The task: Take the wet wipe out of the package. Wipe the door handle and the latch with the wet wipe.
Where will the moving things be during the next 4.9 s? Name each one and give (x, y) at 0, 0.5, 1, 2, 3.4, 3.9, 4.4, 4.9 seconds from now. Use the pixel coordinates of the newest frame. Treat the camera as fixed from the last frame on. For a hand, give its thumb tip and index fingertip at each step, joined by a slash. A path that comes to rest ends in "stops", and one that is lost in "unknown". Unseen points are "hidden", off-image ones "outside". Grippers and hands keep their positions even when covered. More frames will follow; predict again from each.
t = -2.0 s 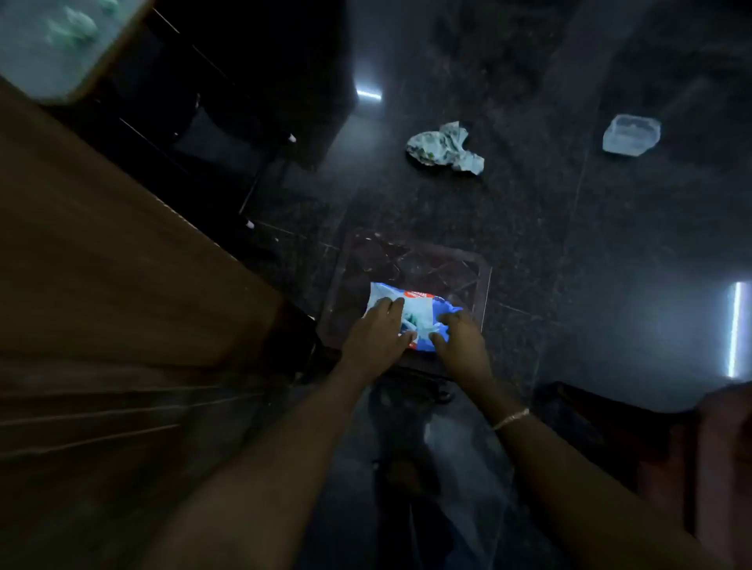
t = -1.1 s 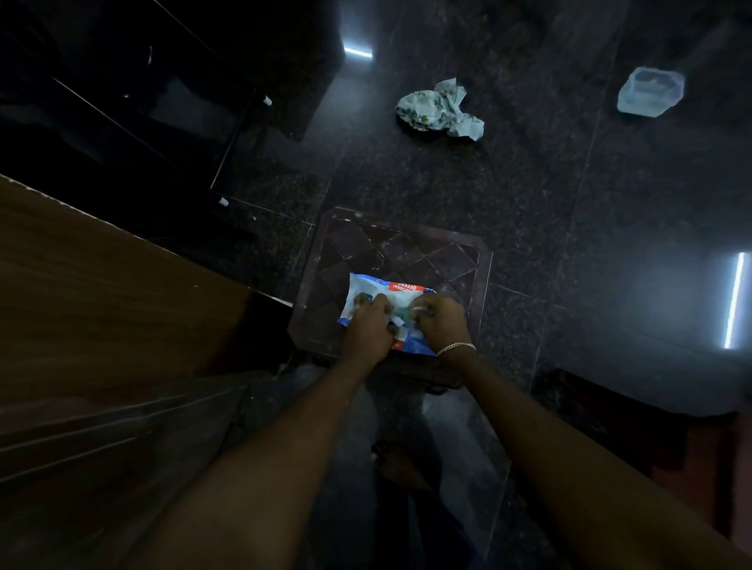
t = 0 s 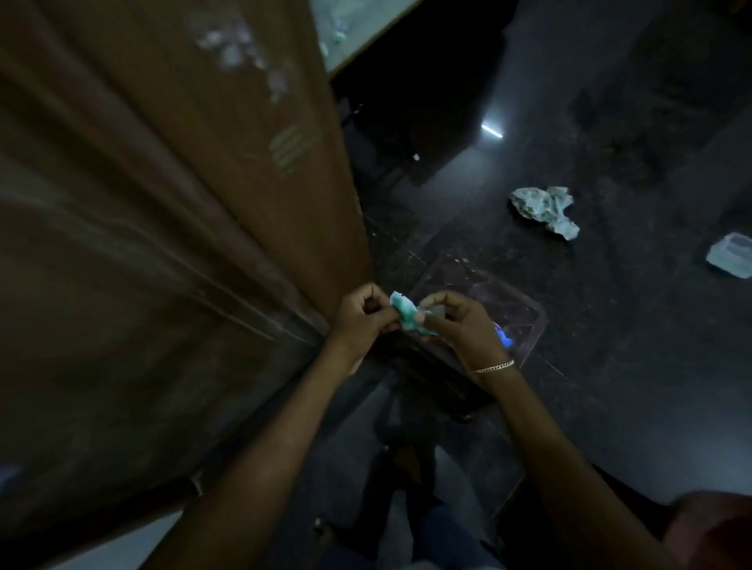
green and white wet wipe: (407, 311) (192, 373) outside outside outside outside outside outside
left hand: (396, 315)/(388, 315) (188, 377)/(190, 368) outside outside outside outside outside outside
right hand: (418, 318)/(419, 309) (206, 368)/(200, 358) outside outside outside outside outside outside

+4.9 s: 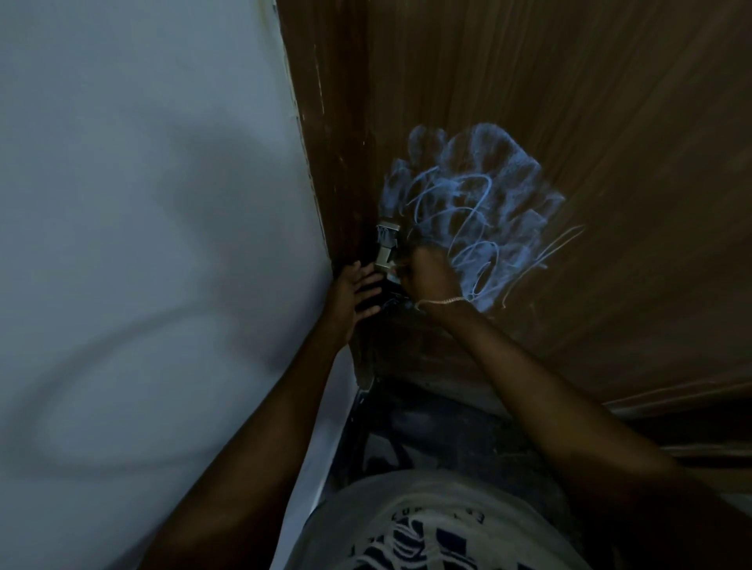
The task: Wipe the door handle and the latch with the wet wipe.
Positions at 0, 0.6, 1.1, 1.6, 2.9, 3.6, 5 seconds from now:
green and white wet wipe: (394, 277) (376, 263) (384, 268) (391, 275) (416, 283) (433, 286) hidden
right hand: (400, 268)/(402, 260) (388, 265)/(387, 258) (400, 272)/(394, 264) (402, 274)/(398, 263) (425, 277)/(423, 265) (433, 286)/(436, 282) (401, 284)/(401, 275)

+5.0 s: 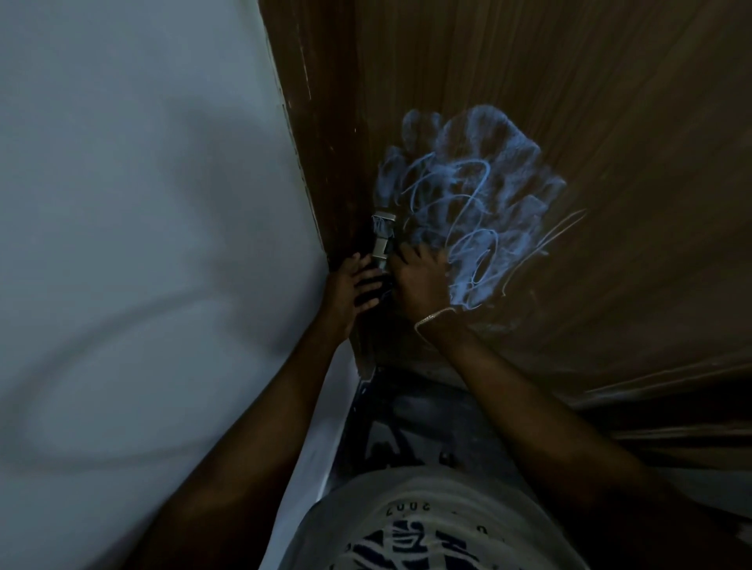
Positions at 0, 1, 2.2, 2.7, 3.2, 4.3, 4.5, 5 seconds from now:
green and white wet wipe: hidden (374, 220) hidden (392, 231) (393, 242) (396, 253) (396, 251) (386, 251)
right hand: (399, 275)/(398, 266) (382, 235)/(380, 224) (375, 224)/(375, 215) (409, 230)/(405, 225) (418, 245)/(402, 235) (401, 266)/(403, 259) (399, 265)/(400, 257) (386, 270)/(370, 259)

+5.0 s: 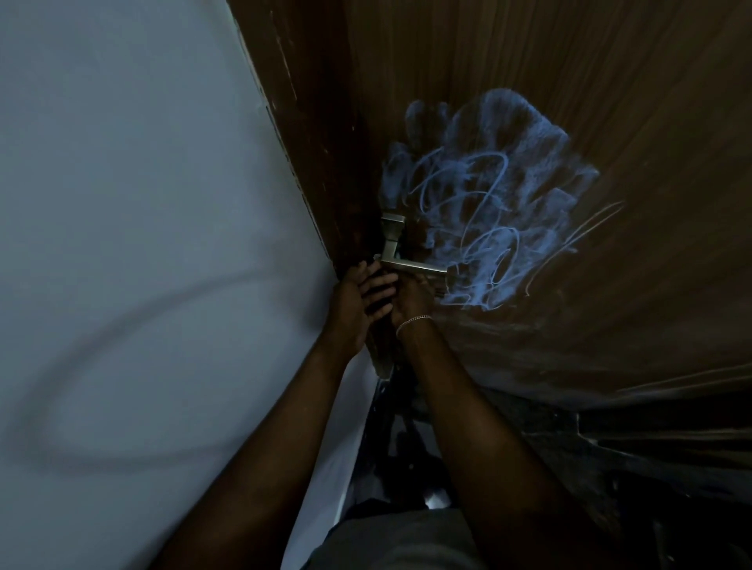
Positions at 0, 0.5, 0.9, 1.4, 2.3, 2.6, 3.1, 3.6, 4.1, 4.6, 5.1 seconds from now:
green and white wet wipe: (397, 253) (386, 253) (378, 253) (377, 250) (377, 245) (377, 243) (380, 240) (379, 244) (413, 261) (451, 283) (416, 264)
left hand: (363, 265)/(383, 266) (364, 266)/(383, 265) (365, 266)/(384, 265) (366, 269)/(384, 270) (371, 268)/(382, 270) (378, 273)/(376, 251) (381, 265)/(380, 237) (385, 261)/(391, 259) (388, 261)/(393, 270) (384, 263)/(387, 270) (379, 286)/(385, 263)
right hand: (398, 274)/(379, 264) (397, 277)/(398, 273) (381, 268)/(374, 268) (377, 270)/(365, 273) (378, 271)/(373, 277) (380, 276)/(372, 274) (375, 280)/(375, 274) (385, 279)/(371, 271) (421, 276)/(415, 267) (462, 282)/(462, 274) (425, 274)/(422, 261)

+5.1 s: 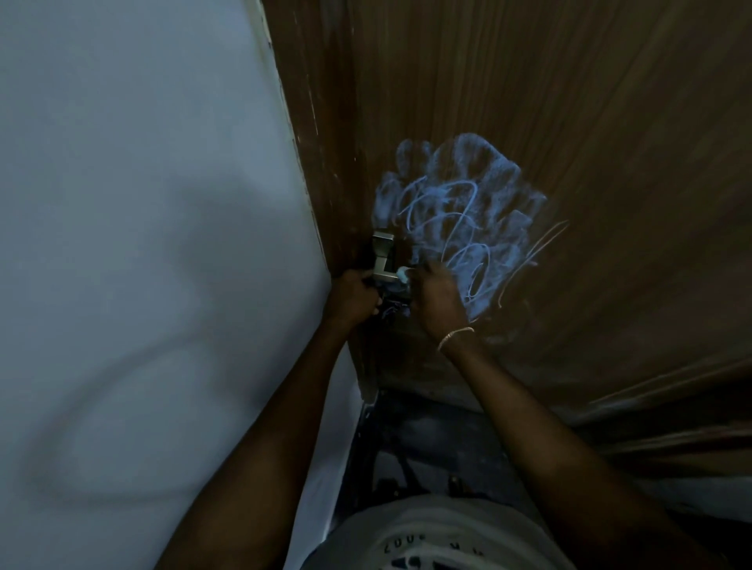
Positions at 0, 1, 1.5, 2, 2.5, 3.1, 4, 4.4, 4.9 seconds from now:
green and white wet wipe: (404, 275) (393, 266) (387, 261) (392, 247) (419, 332) (407, 328) (377, 326) (374, 330) (394, 318)
left hand: (371, 295)/(376, 276) (373, 290)/(381, 283) (373, 300)/(369, 269) (370, 298)/(369, 269) (384, 340)/(377, 332) (384, 338)/(387, 332) (377, 348)/(383, 328) (377, 346)/(381, 332) (385, 336)/(389, 337)
right hand: (412, 284)/(409, 273) (382, 264)/(380, 257) (405, 259)/(400, 245) (411, 242)/(405, 241) (428, 331)/(424, 322) (413, 331)/(413, 321) (386, 332)/(387, 324) (387, 336)/(383, 329) (404, 326)/(403, 317)

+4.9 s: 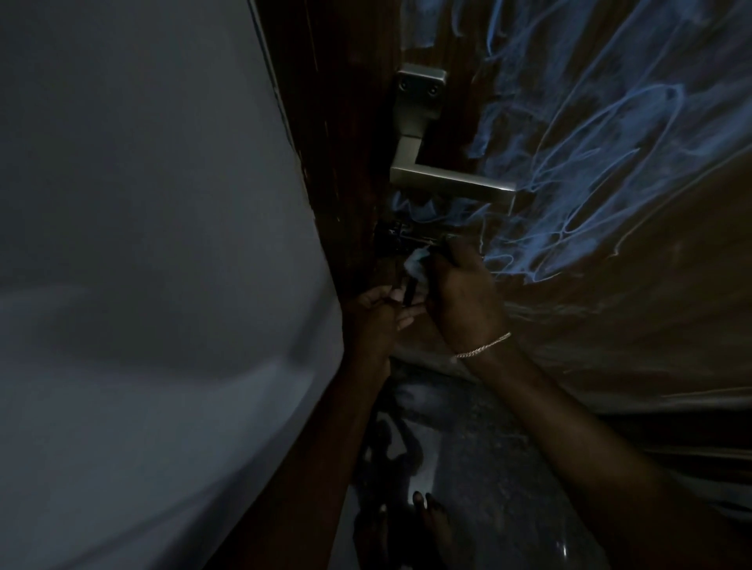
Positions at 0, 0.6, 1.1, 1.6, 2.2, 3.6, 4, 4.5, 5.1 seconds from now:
green and white wet wipe: (416, 264) (407, 230) (417, 236) (428, 242) (420, 246) (431, 259) (414, 269) (417, 278) (484, 263)
right hand: (433, 278)/(432, 264) (429, 235)/(427, 225) unknown

